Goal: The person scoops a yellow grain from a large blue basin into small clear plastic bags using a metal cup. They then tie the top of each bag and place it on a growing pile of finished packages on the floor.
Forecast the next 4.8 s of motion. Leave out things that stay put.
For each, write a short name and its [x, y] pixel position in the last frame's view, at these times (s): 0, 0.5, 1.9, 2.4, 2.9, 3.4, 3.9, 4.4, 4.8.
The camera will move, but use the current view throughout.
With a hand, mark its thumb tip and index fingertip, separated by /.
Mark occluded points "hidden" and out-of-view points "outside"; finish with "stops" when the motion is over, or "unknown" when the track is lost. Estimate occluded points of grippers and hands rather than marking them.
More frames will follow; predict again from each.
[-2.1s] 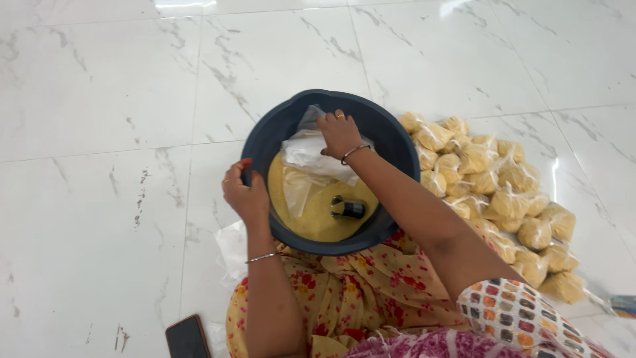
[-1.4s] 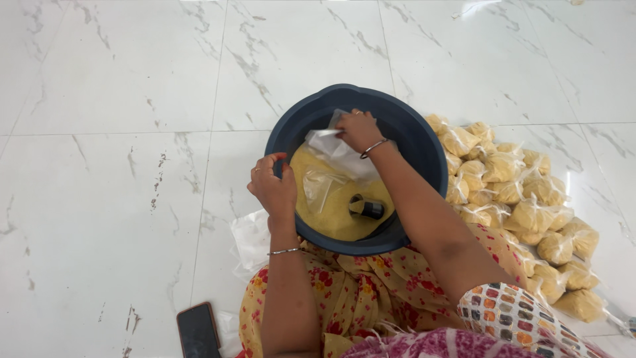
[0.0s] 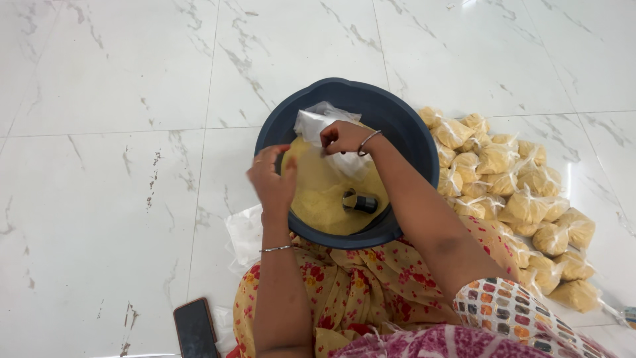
small clear plastic grain bag: [316, 164] [328, 182] [350, 172] [360, 189] [357, 188] [356, 181] [359, 180] [366, 178] [368, 179]
left hand: [293, 158]/[287, 149] [327, 170]/[317, 169] [345, 180]/[335, 152] [338, 175]/[338, 172] [341, 173]/[340, 171] stops
right hand: [325, 155]/[329, 152] [338, 186]/[333, 175] [358, 172]/[361, 167] [356, 172]/[353, 167] [352, 175]/[359, 169] [351, 180]/[365, 176] [359, 178]/[369, 166] outside [461, 263]/[415, 238]

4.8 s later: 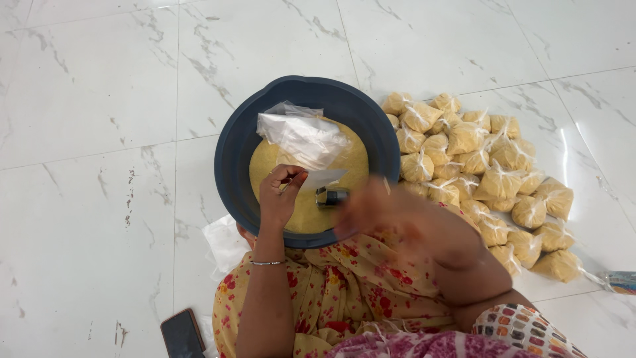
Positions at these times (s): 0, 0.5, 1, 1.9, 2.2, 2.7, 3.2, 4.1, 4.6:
small clear plastic grain bag: [320, 179] [315, 178] [315, 181] [318, 191] [308, 179] [291, 162] [293, 161] [310, 163] [320, 182]
left hand: [306, 174]/[304, 173] [311, 177]/[307, 176] [311, 178]/[308, 175] [312, 181]/[310, 177] [294, 170]/[298, 169] [256, 166]/[261, 153] [257, 166]/[259, 156] [283, 166]/[270, 163] [301, 170]/[297, 175]
right hand: [393, 262]/[356, 238] [323, 174]/[326, 171] [321, 178]/[331, 173] [322, 180]/[328, 175] [318, 177]/[321, 136] [319, 162]/[316, 158] [330, 151]/[331, 147] [328, 158]/[348, 156] [320, 170]/[332, 165]

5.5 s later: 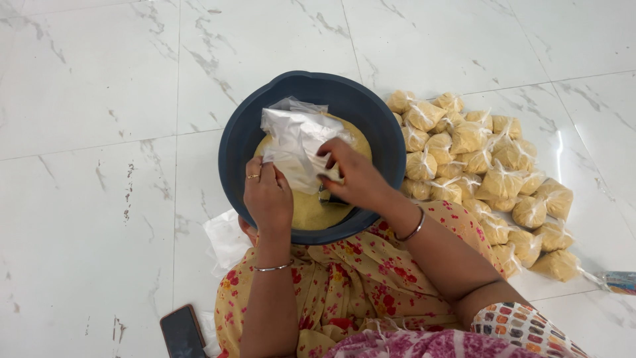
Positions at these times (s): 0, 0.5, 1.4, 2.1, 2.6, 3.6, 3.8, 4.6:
small clear plastic grain bag: [298, 169] [302, 171] [301, 175] [293, 175] [316, 192] [322, 191] [319, 185] [268, 170]
metal cup: [333, 198] [333, 198] hidden [326, 190] [330, 171] [317, 173] [330, 162] hidden
left hand: [274, 167]/[271, 162] [283, 179]/[282, 158] [287, 176]/[282, 155] [274, 173]/[272, 155] [299, 185]/[301, 161] [309, 189]/[307, 158] [308, 189]/[306, 158] [264, 178]/[245, 145]
right hand: [323, 180]/[319, 155] [337, 215]/[331, 201] [321, 216]/[302, 212] [339, 203]/[314, 182] [337, 192]/[323, 159] [333, 176]/[311, 160] [340, 177]/[322, 146] [289, 193]/[285, 190]

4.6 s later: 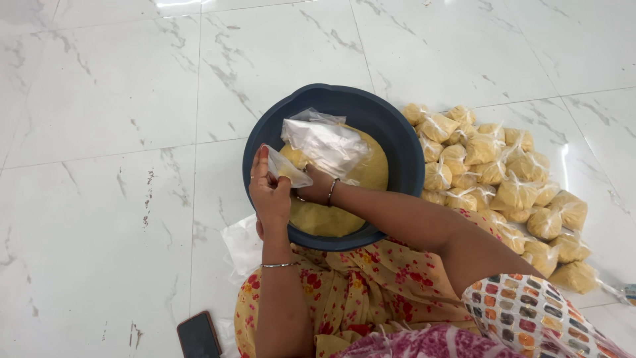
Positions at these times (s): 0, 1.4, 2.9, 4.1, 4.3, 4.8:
small clear plastic grain bag: [287, 171] [333, 188] [340, 196] [342, 182] [352, 181] [338, 188]
metal cup: hidden [365, 167] [360, 173] [377, 200] stops
left hand: [282, 178]/[267, 145] [325, 195]/[320, 158] [328, 198]/[327, 160] [322, 193]/[331, 188] [330, 190]/[324, 195] [308, 171]/[314, 182]
right hand: [300, 196]/[297, 194] [361, 189]/[347, 157] [357, 190]/[338, 164] [361, 173]/[362, 172] [371, 170]/[369, 166] [367, 162]/[366, 155]

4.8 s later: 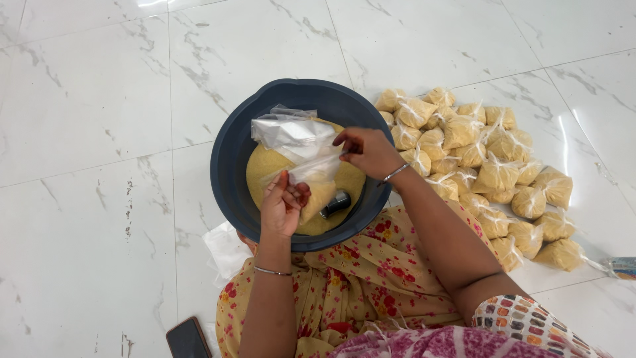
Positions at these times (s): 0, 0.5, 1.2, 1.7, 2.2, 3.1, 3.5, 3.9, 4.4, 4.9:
small clear plastic grain bag: [315, 187] [315, 194] [321, 201] [319, 202] [314, 198] [318, 195] [316, 197] [317, 202] [308, 195] [316, 200]
left hand: [282, 172]/[290, 183] [305, 176]/[309, 182] [323, 197]/[311, 188] [323, 198]/[313, 186] [310, 184]/[304, 184] [310, 184]/[308, 187] [311, 186]/[307, 186] [311, 187]/[301, 188] [300, 179]/[293, 183] [311, 182]/[307, 186]
right hand: [343, 158]/[341, 150] [316, 178]/[315, 170] [316, 178]/[310, 172] [315, 172]/[313, 172] [311, 174]/[310, 169] [317, 181]/[311, 161] [317, 186]/[309, 162] [317, 185]/[313, 169] [313, 177]/[310, 172] [316, 185]/[318, 180]

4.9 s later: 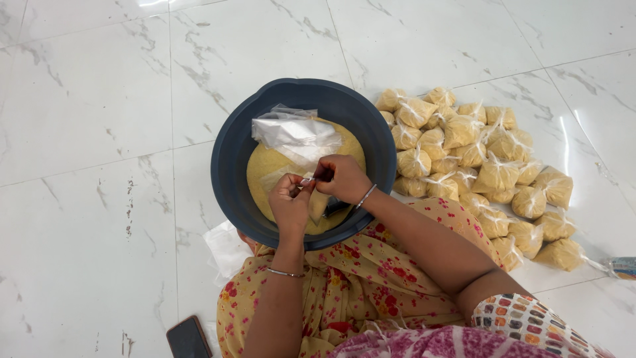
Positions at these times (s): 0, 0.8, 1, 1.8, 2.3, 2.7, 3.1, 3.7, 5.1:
small clear plastic grain bag: [316, 200] [309, 194] [311, 194] [333, 176] [329, 182] [323, 194] [323, 159] [441, 112] hidden
left hand: [311, 182]/[307, 185] [298, 178]/[290, 181] [300, 177]/[293, 181] [331, 179]/[322, 181] [319, 174]/[317, 176] [306, 170]/[297, 155] [325, 177]/[326, 173] [385, 268]/[412, 259] [333, 352]/[334, 347]
right hand: [316, 185]/[319, 179] [314, 180]/[308, 170] [312, 184]/[304, 170] [329, 152]/[332, 152] [337, 168]/[338, 168] [319, 171]/[319, 171] [343, 137]/[341, 136] [463, 90]/[464, 94] [293, 172]/[285, 159]

